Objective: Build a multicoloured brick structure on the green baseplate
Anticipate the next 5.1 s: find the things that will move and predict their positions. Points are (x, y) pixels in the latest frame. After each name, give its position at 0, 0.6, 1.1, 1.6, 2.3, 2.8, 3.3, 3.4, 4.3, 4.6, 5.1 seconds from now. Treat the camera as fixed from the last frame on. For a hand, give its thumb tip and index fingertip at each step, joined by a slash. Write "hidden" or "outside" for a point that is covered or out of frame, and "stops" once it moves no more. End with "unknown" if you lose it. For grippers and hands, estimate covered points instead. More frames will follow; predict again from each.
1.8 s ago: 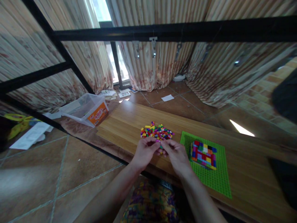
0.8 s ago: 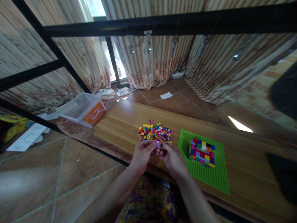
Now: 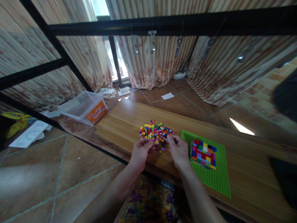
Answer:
magenta brick: (153, 141) (152, 141) (166, 150) (177, 161) (162, 149) (166, 148) (220, 157) (218, 155) (217, 151) (217, 150) (215, 152)
left hand: (156, 141)/(154, 143) (153, 143)/(152, 141) (166, 152)/(165, 149) (179, 162)/(178, 161) (150, 150)/(152, 152) (148, 146)/(149, 146) (147, 144)/(146, 143) stops
right hand: (167, 135)/(166, 139) (166, 137)/(164, 137) (165, 154)/(162, 145) (176, 166)/(174, 160) (168, 153)/(163, 151) (168, 149)/(165, 150) (222, 156)/(220, 155) (221, 154)/(217, 154) (220, 151)/(217, 152) (220, 150)/(215, 151) (218, 153)/(214, 151)

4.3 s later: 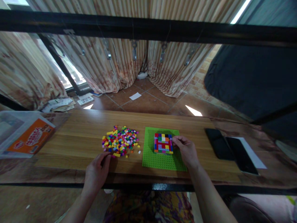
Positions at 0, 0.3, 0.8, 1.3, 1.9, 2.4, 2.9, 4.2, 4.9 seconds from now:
right hand: (173, 139)/(172, 140) (173, 138)/(172, 139) (172, 141)/(171, 139) (170, 138)/(172, 135) (169, 139)/(170, 135) (159, 149)/(160, 146) (130, 171)/(128, 171) (136, 145)/(134, 143) (132, 151)/(128, 148)

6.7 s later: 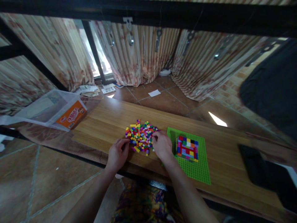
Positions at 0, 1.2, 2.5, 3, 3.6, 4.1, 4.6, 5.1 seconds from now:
purple brick: hidden (146, 153) (199, 149) (197, 146) (197, 146) hidden hidden hidden
left hand: (129, 143)/(131, 142) (129, 145)/(131, 142) (130, 143)/(130, 142) (130, 142)/(129, 141) (130, 142)/(130, 141) (129, 144)/(131, 143) (129, 146)/(132, 142) (130, 153)/(133, 144)
right hand: (154, 137)/(152, 137) (147, 154)/(149, 154) (202, 152)/(200, 150) (200, 148)/(195, 147) (204, 152)/(198, 147) (182, 160)/(178, 156) (144, 155)/(142, 153) (148, 152)/(145, 152)

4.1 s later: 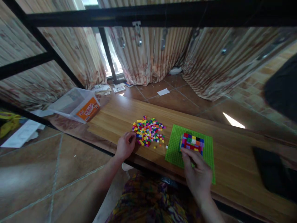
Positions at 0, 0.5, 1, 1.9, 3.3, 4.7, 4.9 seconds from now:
left hand: (135, 137)/(137, 136) (135, 139)/(137, 136) (136, 145)/(139, 137) (140, 144)/(139, 137) (161, 154)/(160, 154) (150, 147)/(154, 145) (153, 148)/(156, 146)
right hand: (184, 154)/(180, 151) (148, 148)/(147, 146) (152, 146)/(150, 145) (145, 146)/(144, 145) (162, 157)/(160, 156) (167, 146)/(162, 143) (167, 146)/(163, 143)

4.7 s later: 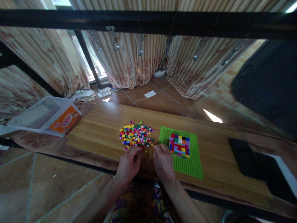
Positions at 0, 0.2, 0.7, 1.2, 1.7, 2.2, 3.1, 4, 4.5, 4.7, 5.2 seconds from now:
left hand: (140, 154)/(143, 152) (143, 155)/(146, 152) (141, 156)/(144, 152) (145, 155)/(148, 155) (145, 154)/(146, 155) (143, 155)/(146, 152) (142, 127)/(148, 127) (138, 130)/(145, 128) (137, 130)/(141, 127) (146, 131)/(146, 131) (144, 131)/(145, 132)
right hand: (157, 150)/(152, 147) (156, 151)/(152, 148) (155, 152)/(152, 148) (154, 148)/(151, 144) (154, 149)/(150, 146) (156, 160)/(153, 159) (161, 172)/(155, 170) (174, 178)/(169, 175) (198, 174)/(197, 168) (216, 169)/(216, 167) (214, 170)/(214, 167)

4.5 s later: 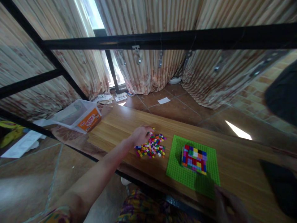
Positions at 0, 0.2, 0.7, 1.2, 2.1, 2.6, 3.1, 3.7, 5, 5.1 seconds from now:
small white brick: hidden hidden hidden (176, 145) (185, 147) (186, 148) (188, 149) (190, 149) hidden hidden
left hand: (150, 135)/(154, 133) (158, 138)/(158, 138) (156, 138)/(157, 138) (174, 146)/(175, 146) (188, 151)/(186, 150) (187, 150)/(187, 151) (188, 150)/(187, 149) (190, 150)/(187, 150) (127, 139)/(128, 136) (127, 139)/(128, 135)
right hand: (216, 196)/(216, 189) (242, 196)/(242, 193) (239, 196)/(239, 193) (237, 192)/(236, 188) (236, 192)/(235, 189) (236, 192)/(235, 189) (235, 191)/(234, 188) (234, 191)/(231, 186) (157, 162)/(154, 159) (154, 159)/(152, 156)

